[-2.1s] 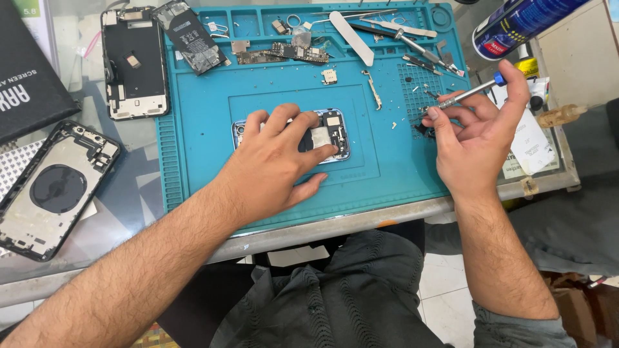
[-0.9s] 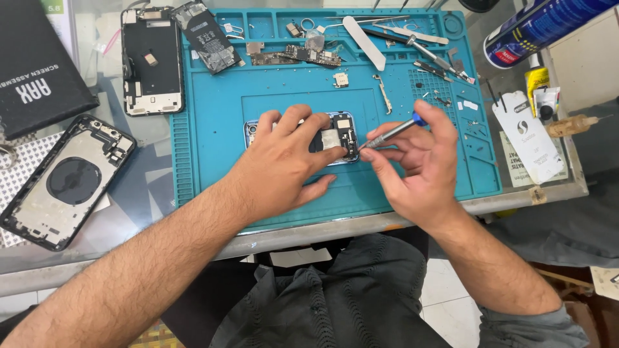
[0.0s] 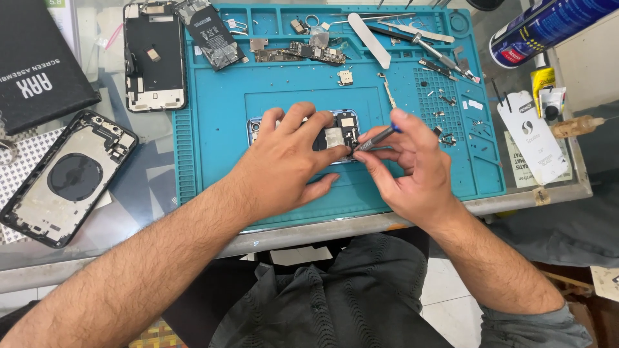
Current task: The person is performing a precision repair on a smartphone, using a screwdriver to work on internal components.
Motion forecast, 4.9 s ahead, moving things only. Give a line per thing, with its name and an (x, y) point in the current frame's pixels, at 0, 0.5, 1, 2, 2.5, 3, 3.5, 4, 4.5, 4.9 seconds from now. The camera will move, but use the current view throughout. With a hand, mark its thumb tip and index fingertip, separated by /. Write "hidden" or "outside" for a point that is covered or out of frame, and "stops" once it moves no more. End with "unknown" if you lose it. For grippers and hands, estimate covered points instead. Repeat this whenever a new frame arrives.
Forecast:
silver screwdriver with blue cap: (376, 139) (369, 143) (369, 147) (371, 148) (374, 141) (384, 138) (381, 140) (398, 136) (465, 56) (460, 59)
left hand: (335, 178)/(343, 149) (333, 179)/(343, 149) (334, 179)/(343, 149) (333, 178)/(343, 149) (334, 178)/(343, 149) (332, 175)/(343, 139) (330, 169)/(343, 118) (327, 171)/(331, 104) (321, 172)/(317, 100) (318, 173)/(317, 102)
right hand: (361, 158)/(394, 116) (357, 159)/(381, 127) (369, 151)/(380, 135) (360, 155)/(379, 134) (361, 156)/(385, 123) (371, 153)/(403, 116) (369, 154)/(398, 120) (382, 147)/(427, 110) (437, 78)/(510, 9) (435, 77)/(499, 21)

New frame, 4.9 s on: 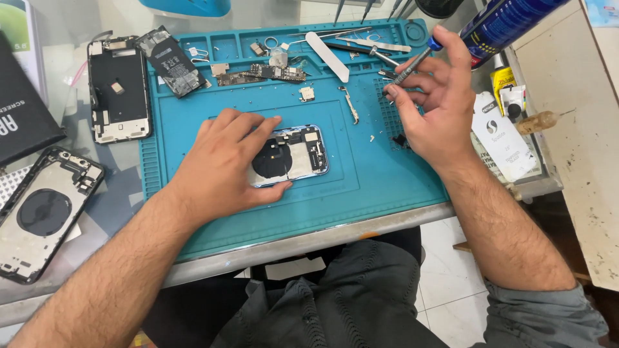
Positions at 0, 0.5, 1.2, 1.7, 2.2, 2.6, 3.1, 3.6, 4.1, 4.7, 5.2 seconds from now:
silver screwdriver with blue cap: (409, 70) (404, 70) (393, 55) (389, 62) (384, 65) (392, 57) (337, 89) (335, 95) (335, 95) (333, 103) (327, 129)
left hand: (287, 188)/(279, 121) (288, 189)/(281, 122) (287, 189)/(284, 125) (287, 188)/(288, 130) (287, 188)/(286, 128) (287, 188)/(287, 128) (289, 185)/(300, 139) (291, 184)/(302, 140) (291, 183)/(303, 140) (290, 184)/(297, 141) (290, 186)/(295, 142)
right hand: (390, 87)/(437, 33) (385, 90)/(430, 35) (374, 75)/(414, 15) (373, 80)/(406, 20) (370, 83)/(399, 26) (371, 78)/(412, 15) (320, 115)/(344, 46) (319, 123)/(339, 56) (319, 123)/(339, 57) (319, 133)/(336, 71) (314, 150)/(329, 110)

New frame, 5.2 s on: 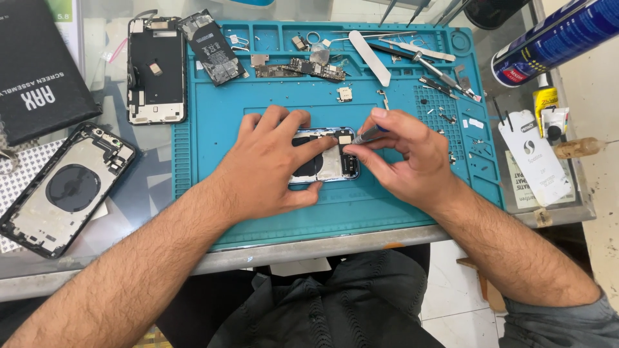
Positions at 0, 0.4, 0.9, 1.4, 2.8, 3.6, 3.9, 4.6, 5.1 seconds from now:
blue open phone housing: (304, 157) (303, 158) (302, 157) (303, 156) (301, 156) (307, 146) (343, 149) (385, 176) (387, 178)
silver screwdriver with blue cap: (368, 134) (368, 133) (368, 133) (367, 134) (364, 126) (388, 116) (411, 94) (406, 97) (405, 99)
left hand: (320, 188)/(331, 144) (320, 187)/(331, 144) (319, 188)/(331, 143) (319, 188)/(332, 143) (316, 187)/(326, 134) (317, 183)/(300, 111) (337, 206)/(327, 119) (345, 219)/(354, 184) (346, 221)/(358, 189)
right hand: (350, 154)/(377, 116) (355, 150)/(376, 113) (355, 147)/(375, 115) (361, 143)/(371, 118) (358, 142)/(370, 100) (365, 123)/(362, 117) (383, 102)/(376, 109) (382, 116)/(363, 108) (378, 124)/(364, 115)

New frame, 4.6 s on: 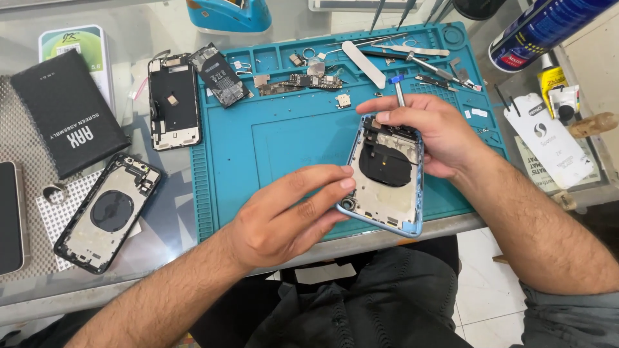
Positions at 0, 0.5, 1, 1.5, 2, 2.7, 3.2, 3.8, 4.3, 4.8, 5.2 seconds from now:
blue open phone housing: (384, 174) (386, 176) (387, 178) (402, 195) (401, 195) (401, 197) (401, 195) (399, 194) (398, 195) (398, 195) (396, 184)
silver screwdriver with blue cap: (400, 98) (400, 99) (401, 99) (396, 110) (394, 111) (392, 113) (393, 113) (393, 114) (391, 114) (392, 114) (400, 102)
left hand: (345, 216)/(348, 183) (347, 218)/(353, 188) (348, 221)/(354, 189) (355, 245)/(367, 228) (355, 245)/(369, 231) (358, 248)/(372, 235) (352, 243)/(364, 231) (354, 238)/(359, 226) (354, 238)/(361, 228) (357, 238)/(361, 226) (346, 217)/(356, 200)
right hand: (379, 118)/(361, 112) (376, 126)/(363, 119) (378, 127)/(364, 118) (379, 134)/(360, 135) (381, 145)/(361, 135) (382, 154)/(360, 134) (391, 140)/(356, 129) (397, 134)/(357, 129) (375, 139)/(358, 131) (375, 141)/(360, 133) (383, 125)/(375, 127)

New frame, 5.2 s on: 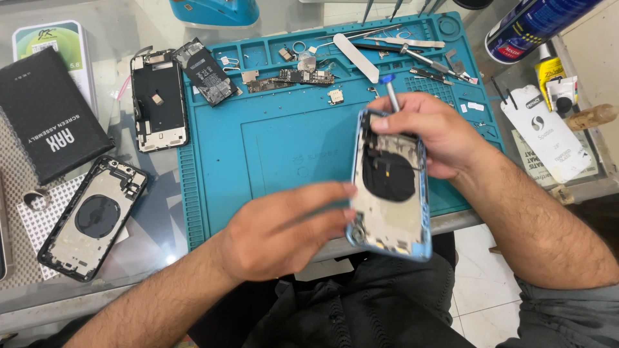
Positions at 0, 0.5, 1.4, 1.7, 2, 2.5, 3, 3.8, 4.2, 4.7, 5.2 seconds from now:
blue open phone housing: (389, 184) (332, 111) (299, 108) (303, 112) (302, 114) (307, 119) (314, 125) (318, 136) (317, 136) (313, 139) (312, 139)
silver screwdriver with blue cap: (393, 98) (410, 86) (382, 119) (380, 122) (377, 125) (374, 129) (374, 128) (371, 133) (371, 133) (367, 140) (367, 137)
left hand: (337, 221)/(346, 204) (308, 163)/(325, 139) (306, 152)/(282, 90) (302, 152)/(277, 84) (302, 147)/(274, 81) (306, 149)/(278, 87) (302, 152)/(288, 93) (310, 160)/(296, 100) (310, 160)/(298, 102) (319, 164)/(297, 107) (304, 152)/(297, 107)
right hand: (376, 122)/(368, 124) (380, 101)/(384, 89) (360, 143)/(351, 131) (362, 144)/(350, 133) (359, 148)/(347, 135) (353, 149)/(347, 137) (349, 139)/(349, 134) (346, 144)/(349, 147) (345, 144)/(348, 149) (340, 155)/(338, 152) (343, 151)/(340, 147)

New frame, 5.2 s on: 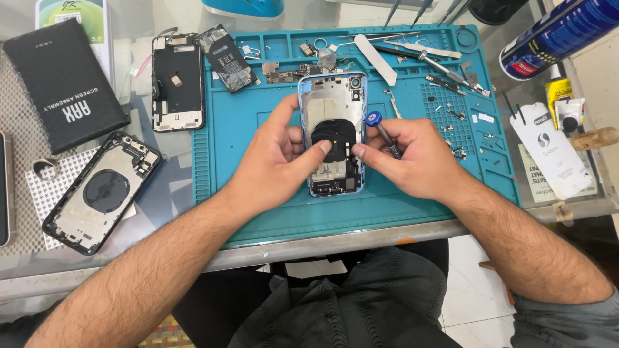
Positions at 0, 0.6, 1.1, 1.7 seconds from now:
blue open phone housing: (333, 134) (331, 132) (315, 124) (307, 131)
silver screwdriver with blue cap: (385, 137) (386, 133) (447, 79) (470, 56)
left hand: (325, 146)/(322, 101) (314, 132)/(320, 93) (269, 88)/(303, 89) (258, 97)/(295, 94)
right hand: (360, 149)/(357, 145) (361, 146)/(359, 138) (426, 89)/(413, 87) (463, 64)/(444, 68)

